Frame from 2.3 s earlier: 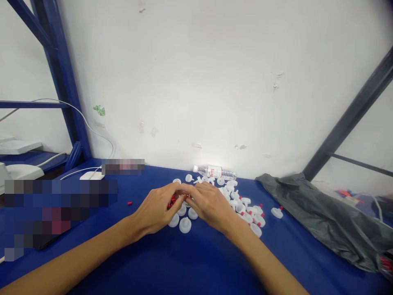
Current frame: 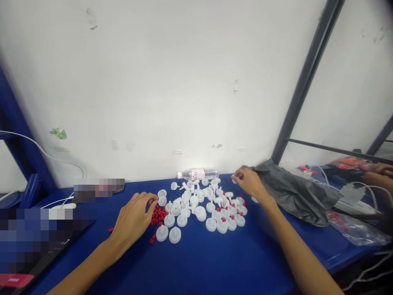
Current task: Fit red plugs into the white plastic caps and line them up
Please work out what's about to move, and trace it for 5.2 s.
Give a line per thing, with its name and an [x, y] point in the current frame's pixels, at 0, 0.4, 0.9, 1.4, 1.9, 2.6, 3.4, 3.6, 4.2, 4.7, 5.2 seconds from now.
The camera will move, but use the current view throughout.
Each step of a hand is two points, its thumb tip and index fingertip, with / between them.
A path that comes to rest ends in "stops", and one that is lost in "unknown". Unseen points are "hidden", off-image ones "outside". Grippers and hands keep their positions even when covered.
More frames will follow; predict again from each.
white plastic nozzle cap: [255, 199] [255, 199] [247, 178] [172, 210] [175, 215] [222, 181] hidden hidden hidden hidden hidden
white plastic nozzle cap: hidden hidden hidden hidden hidden hidden [241, 187] [229, 176] [182, 217] [181, 213] [226, 174]
small red plug: hidden hidden hidden hidden hidden hidden [241, 181] [225, 175] [175, 217] hidden hidden
left hand: [156, 201]/[158, 203] [157, 203]/[158, 207] [156, 201]/[158, 204] [169, 213]/[168, 212] [171, 214]/[169, 223] [160, 204]/[163, 207] [161, 206]/[165, 208] [163, 206]/[167, 206] [177, 221]/[174, 223] [176, 215]/[171, 229] [156, 196]/[153, 208]
right hand: [232, 176]/[234, 178] [246, 184]/[253, 190] [244, 177]/[245, 176] [172, 220]/[170, 202] [174, 225]/[170, 206] [222, 177]/[225, 181] [239, 185]/[239, 187] [224, 177]/[224, 175] [179, 230]/[176, 212] [177, 222]/[177, 210] [225, 175]/[225, 173]

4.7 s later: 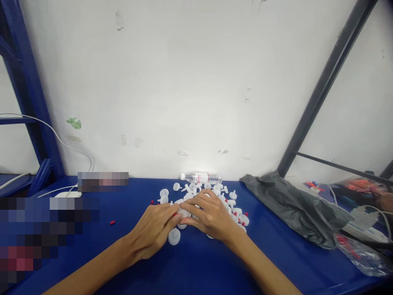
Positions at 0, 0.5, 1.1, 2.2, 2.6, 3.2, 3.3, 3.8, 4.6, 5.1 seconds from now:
white plastic nozzle cap: [184, 213] [230, 180] hidden hidden hidden hidden hidden hidden hidden hidden
white plastic nozzle cap: hidden hidden hidden hidden [224, 200] [186, 218] [186, 220] [187, 214] [226, 191] hidden
small red plug: hidden hidden hidden hidden [226, 196] [178, 218] [177, 219] hidden hidden hidden
left hand: [178, 215]/[171, 228] [159, 193]/[155, 204] [160, 206]/[165, 207] [166, 208]/[171, 210] [166, 208]/[171, 211] [179, 222]/[174, 221] [179, 221]/[174, 221] [177, 209]/[171, 227] [161, 205]/[165, 206] [161, 203]/[165, 205]
right hand: [179, 221]/[179, 210] [230, 181]/[230, 179] [235, 203]/[233, 199] [233, 195]/[231, 196] [225, 198]/[225, 199] [181, 232]/[181, 210] [180, 237]/[180, 212] [189, 216]/[182, 204] [224, 189]/[224, 194] [218, 195]/[221, 199]

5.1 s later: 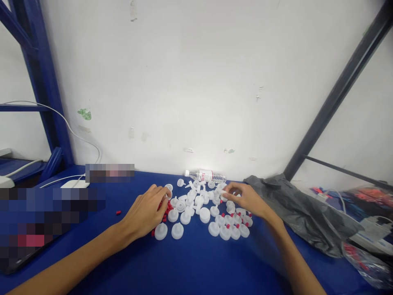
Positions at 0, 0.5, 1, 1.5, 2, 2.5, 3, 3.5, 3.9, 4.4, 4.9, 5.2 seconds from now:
white plastic nozzle cap: [225, 197] [192, 209] [190, 212] [228, 194] hidden hidden hidden hidden hidden hidden hidden hidden
white plastic nozzle cap: hidden hidden hidden hidden [221, 218] [208, 202] [197, 227] [221, 190] [219, 209] hidden hidden hidden
white plastic nozzle cap: hidden hidden hidden hidden hidden hidden hidden [229, 221] [229, 221] [229, 221] [212, 201] [199, 228]
small red plug: hidden hidden hidden hidden hidden [203, 199] [192, 224] hidden hidden hidden hidden hidden
small red plug: hidden hidden hidden hidden hidden hidden hidden hidden hidden hidden [215, 192] [200, 216]
left hand: [166, 197]/[169, 200] [185, 217]/[182, 216] [183, 215]/[177, 222] [170, 197]/[168, 205] [170, 199]/[173, 202] [178, 208]/[180, 207] [188, 226]/[185, 228] [166, 192]/[159, 209] [168, 201]/[171, 205] [168, 200]/[170, 204] [178, 211]/[184, 210] [191, 227]/[195, 215]
right hand: [223, 193]/[225, 197] [191, 212]/[197, 214] [185, 227]/[184, 209] [226, 195]/[225, 194] [221, 216]/[220, 214] [206, 206]/[205, 198] [193, 238]/[196, 214] [218, 194]/[217, 188] [218, 204]/[218, 205] [231, 219]/[231, 217] [215, 196]/[210, 190] [198, 223]/[195, 192]

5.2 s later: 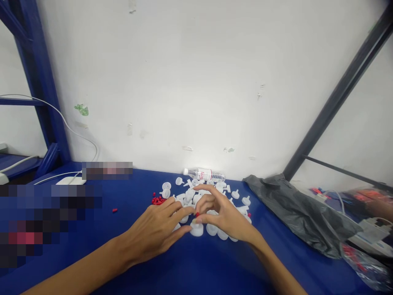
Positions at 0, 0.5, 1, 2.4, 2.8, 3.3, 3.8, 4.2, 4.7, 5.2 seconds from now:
white plastic nozzle cap: [196, 228] [201, 245] [194, 217] [203, 201] [231, 206] hidden hidden hidden hidden hidden
white plastic nozzle cap: [223, 233] [223, 233] [223, 233] [223, 233] [223, 233] [223, 233] [215, 229] [193, 256] [190, 243] [188, 226]
small red plug: [198, 215] [192, 234] [184, 216] hidden hidden hidden hidden hidden hidden hidden
small red plug: hidden hidden hidden hidden [227, 227] [220, 225] [211, 224] hidden hidden hidden
left hand: [189, 226]/[193, 214] [193, 240]/[197, 228] [186, 218]/[182, 217] [169, 195]/[159, 216] [164, 192]/[164, 201] [165, 193]/[166, 200] [175, 215]/[172, 223] [191, 252]/[183, 249] [183, 230]/[177, 243] [183, 216]/[171, 234]
right hand: [196, 222]/[194, 190] [194, 241]/[190, 189] [193, 224]/[188, 207] [210, 212]/[204, 195] [233, 204]/[234, 204] [226, 220]/[226, 217] [212, 229]/[211, 227] [191, 243]/[190, 224] [191, 226]/[196, 223] [181, 235]/[186, 223]

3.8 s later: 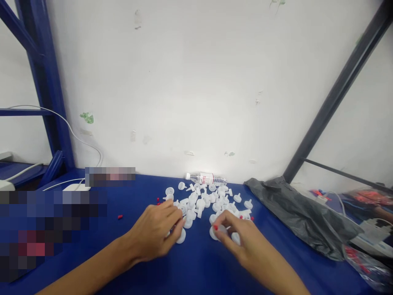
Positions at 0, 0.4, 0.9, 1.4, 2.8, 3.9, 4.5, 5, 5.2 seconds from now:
white plastic nozzle cap: [220, 233] [201, 260] [198, 247] [194, 230] [205, 230] [201, 222] stops
white plastic nozzle cap: hidden hidden hidden hidden hidden [229, 231] [200, 263] [198, 251] [198, 241]
small red plug: hidden hidden hidden hidden hidden [234, 226] [196, 252] hidden hidden
left hand: [181, 220]/[177, 228] [199, 257]/[190, 254] [190, 235]/[184, 248] [189, 221]/[177, 239] [172, 203]/[172, 209] [175, 207]/[179, 210] [197, 258]/[191, 257] [193, 247]/[184, 256] [192, 234]/[186, 250]
right hand: [217, 233]/[216, 232] [198, 248]/[196, 229] [197, 230]/[202, 228] [188, 239]/[192, 227] [204, 237]/[206, 223] [229, 229]/[230, 232] [201, 257]/[198, 235] [197, 260]/[200, 229] [197, 253]/[200, 229]

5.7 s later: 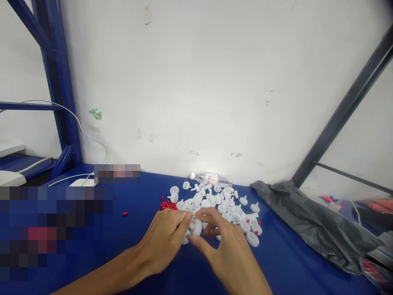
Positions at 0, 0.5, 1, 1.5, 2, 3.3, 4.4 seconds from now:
white plastic nozzle cap: [195, 227] [202, 235] [233, 210] [202, 235] [204, 242] stops
white plastic nozzle cap: [252, 239] [252, 239] [252, 239] [252, 239] [252, 239] [215, 269] [244, 247]
white plastic nozzle cap: hidden hidden hidden hidden hidden [257, 227] [251, 220]
small red plug: hidden [191, 232] [184, 219] [178, 210] hidden hidden hidden
left hand: [194, 215]/[184, 239] [193, 242]/[187, 245] [179, 196]/[170, 219] [177, 203]/[178, 212] [178, 204]/[180, 210] [197, 269]/[199, 275] [175, 202]/[175, 205]
right hand: [192, 240]/[195, 219] [198, 227]/[200, 229] [225, 214]/[229, 207] [198, 246]/[198, 236] [254, 223]/[254, 221] outside/[199, 241] [251, 223]/[250, 225]

